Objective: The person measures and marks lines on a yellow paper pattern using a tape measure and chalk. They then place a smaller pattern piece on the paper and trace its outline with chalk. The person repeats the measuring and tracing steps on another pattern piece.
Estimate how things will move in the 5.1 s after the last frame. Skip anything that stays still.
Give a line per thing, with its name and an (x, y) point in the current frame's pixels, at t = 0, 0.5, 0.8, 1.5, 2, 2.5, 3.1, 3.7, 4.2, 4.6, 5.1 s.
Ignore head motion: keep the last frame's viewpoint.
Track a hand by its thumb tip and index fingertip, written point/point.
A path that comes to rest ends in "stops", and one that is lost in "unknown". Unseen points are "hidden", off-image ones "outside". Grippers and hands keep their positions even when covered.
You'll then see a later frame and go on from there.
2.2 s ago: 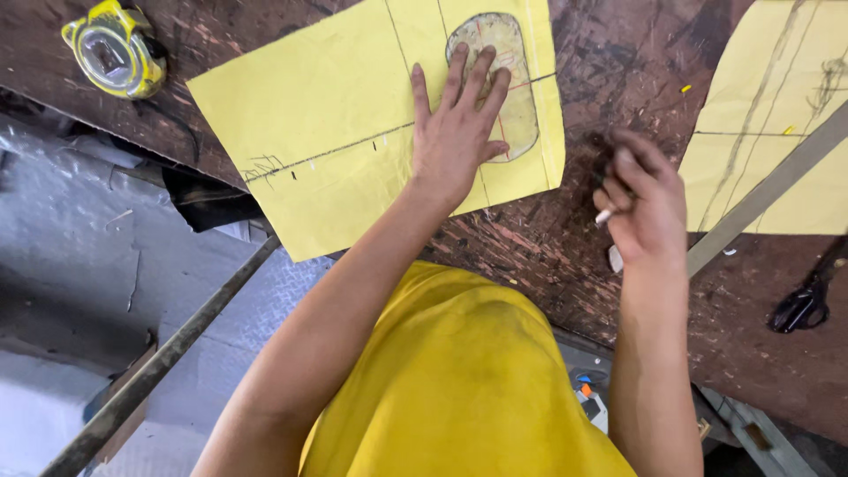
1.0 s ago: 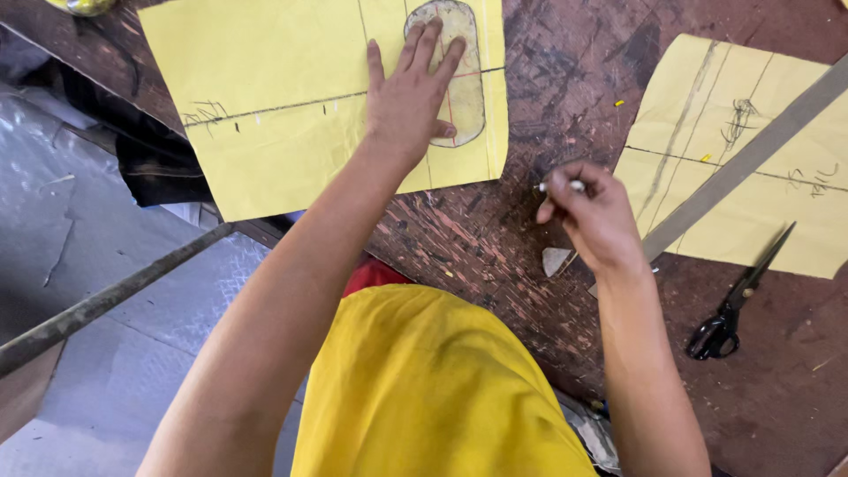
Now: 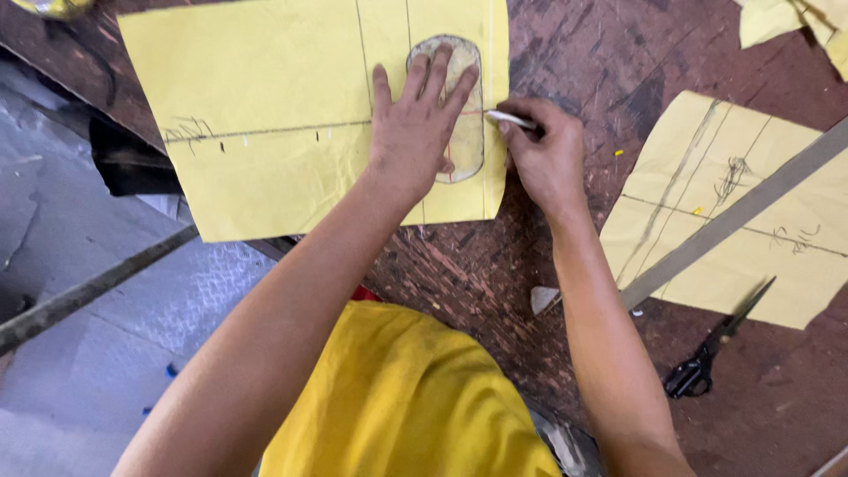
white tailor's chalk: (510, 119) (502, 114) (495, 109) (492, 72) (484, 32) (475, 18) (457, 14) (443, 8) outside outside (595, 97)
left hand: (445, 174)/(471, 63) (447, 168)/(472, 58) (447, 168)/(473, 58) (449, 166)/(474, 54) (442, 165)/(469, 55) (431, 149)/(468, 52) (437, 145)/(469, 53) (445, 135)/(468, 49) (446, 135)/(470, 44) (445, 120)/(474, 28) (457, 126)/outside
right hand: (505, 120)/(504, 104) (498, 115)/(497, 102) (496, 120)/(495, 103) (498, 76)/(494, 60) (492, 44)/(490, 32) (481, 24)/(474, 10) (459, 14)/(455, 3) (448, 11)/outside outside outside (622, 72)/(618, 73)

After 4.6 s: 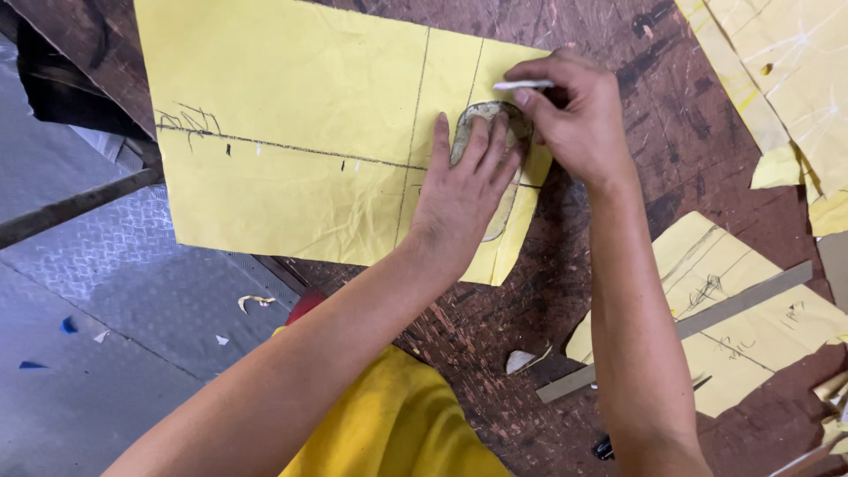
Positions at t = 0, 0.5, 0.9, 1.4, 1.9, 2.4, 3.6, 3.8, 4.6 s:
small oval template: (489, 170) (489, 170) (489, 170) (489, 170) (539, 106) (665, 97) (629, 83) (631, 85) (579, 109)
white tailor's chalk: (522, 85) (615, 234) (558, 327) hidden hidden hidden hidden hidden hidden
left hand: (467, 207)/(519, 133) (480, 219)/(537, 110) (494, 195)/(568, 88) (418, 185)/(448, 150) outside outside unknown
right hand: (526, 88)/(518, 73) (645, 222)/(639, 219) (592, 309)/(590, 288) (542, 268)/(578, 249) (543, 147)/(571, 139) (678, 143)/(671, 149) (671, 144)/(667, 152) (691, 151)/(686, 158) outside

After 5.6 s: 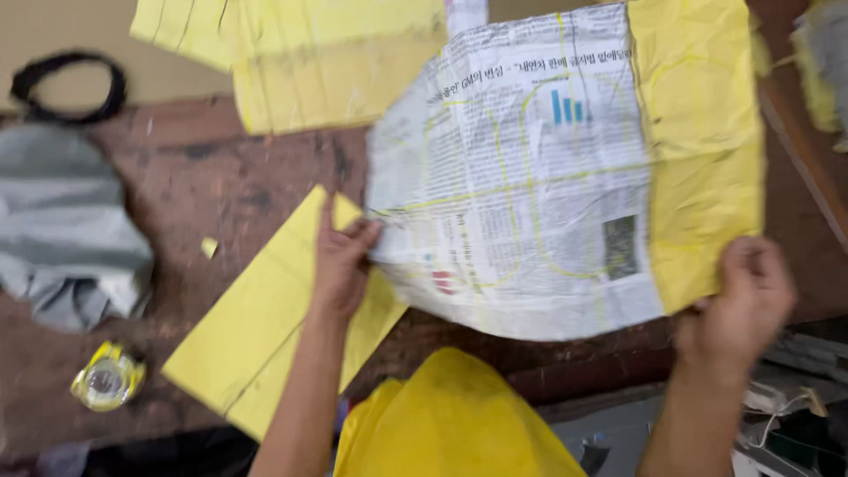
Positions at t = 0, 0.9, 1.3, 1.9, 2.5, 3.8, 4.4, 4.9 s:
yellow tape measure: (109, 378) (101, 392) (130, 372) (300, 403) (350, 333) (381, 301) (373, 298) (360, 298)
newspaper pattern with yellow end: (570, 172) (363, 277) stops
left hand: (377, 230)/(335, 187) (181, 352)/(138, 339) (173, 359)/(121, 344) (337, 414)/(345, 371) (381, 354)/(396, 324) (397, 311)/(406, 281) (399, 308)/(408, 279) (386, 307)/(397, 279)
right hand: (742, 233)/(724, 240) (483, 321)/(489, 307) (462, 336)/(463, 313) (370, 377)/(364, 360) (452, 307)/(453, 301) (499, 271)/(497, 260) stops

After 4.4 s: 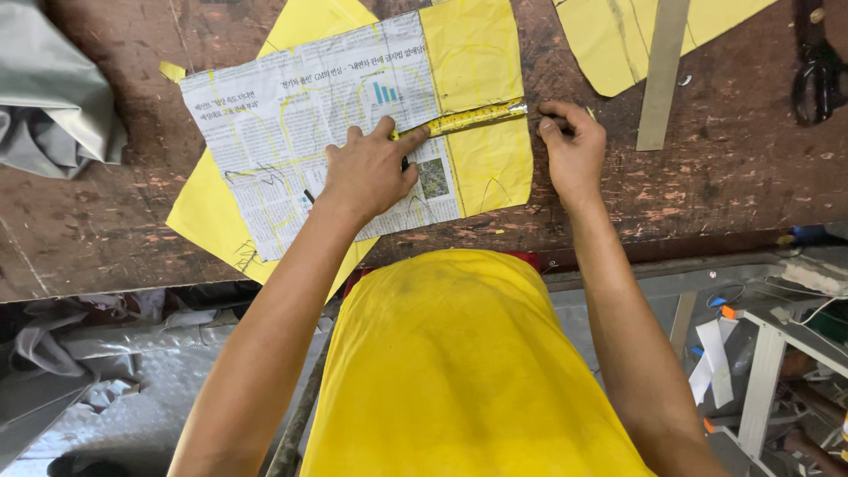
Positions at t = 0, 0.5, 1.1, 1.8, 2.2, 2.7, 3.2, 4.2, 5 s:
left hand: (412, 171)/(423, 133) (395, 168)/(408, 132) (398, 166)/(412, 133) (402, 163)/(416, 127) (401, 158)/(416, 126) (402, 158)/(415, 124) (403, 156)/(416, 125) (399, 155)/(415, 125) (401, 170)/(405, 125)
right hand: (543, 123)/(542, 107) (543, 123)/(543, 107) (546, 121)/(546, 107) (547, 119)/(547, 104) (546, 120)/(546, 103) (545, 119)/(546, 102) (543, 117)/(543, 99) (542, 116)/(542, 97) (508, 94)/(514, 73)

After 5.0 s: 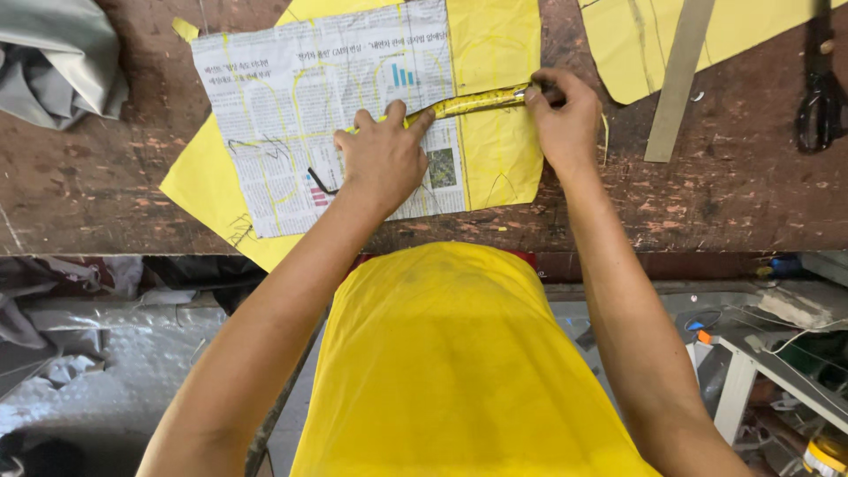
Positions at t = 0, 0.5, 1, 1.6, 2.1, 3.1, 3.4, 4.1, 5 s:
yellow tape measure: (395, 129) (398, 126) (407, 128) (407, 129) (408, 128) (404, 132) (408, 133) stops

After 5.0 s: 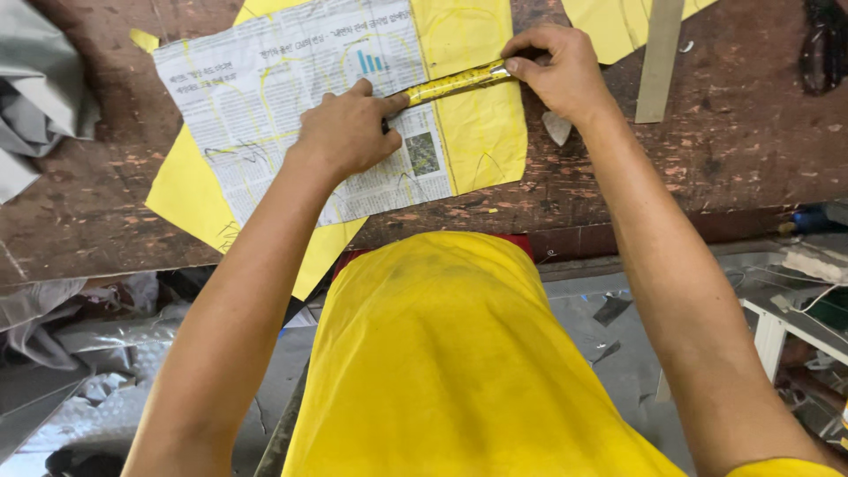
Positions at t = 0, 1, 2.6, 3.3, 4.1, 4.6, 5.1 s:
large yellow paper pattern with black center line: (269, 143) (269, 143) (339, 125) (342, 156) stops
small oval template: hidden outside outside outside (425, 84) stops
yellow tape measure: (368, 115) (98, 192) (94, 185) stops
newspaper pattern with yellow end: (344, 103) (341, 110) outside outside outside outside hidden
left hand: (393, 137)/(403, 98) (130, 184)/(50, 156) (459, 132)/(397, 97) (416, 127)/(374, 94) (418, 111)/(364, 59) (424, 117)/(367, 57) (429, 127)/(368, 62)
right hand: (507, 65)/(507, 49) (511, 60)/(509, 40) outside outside (443, 77)/(426, 46) (463, 90)/(447, 53) (465, 96)/(449, 57)

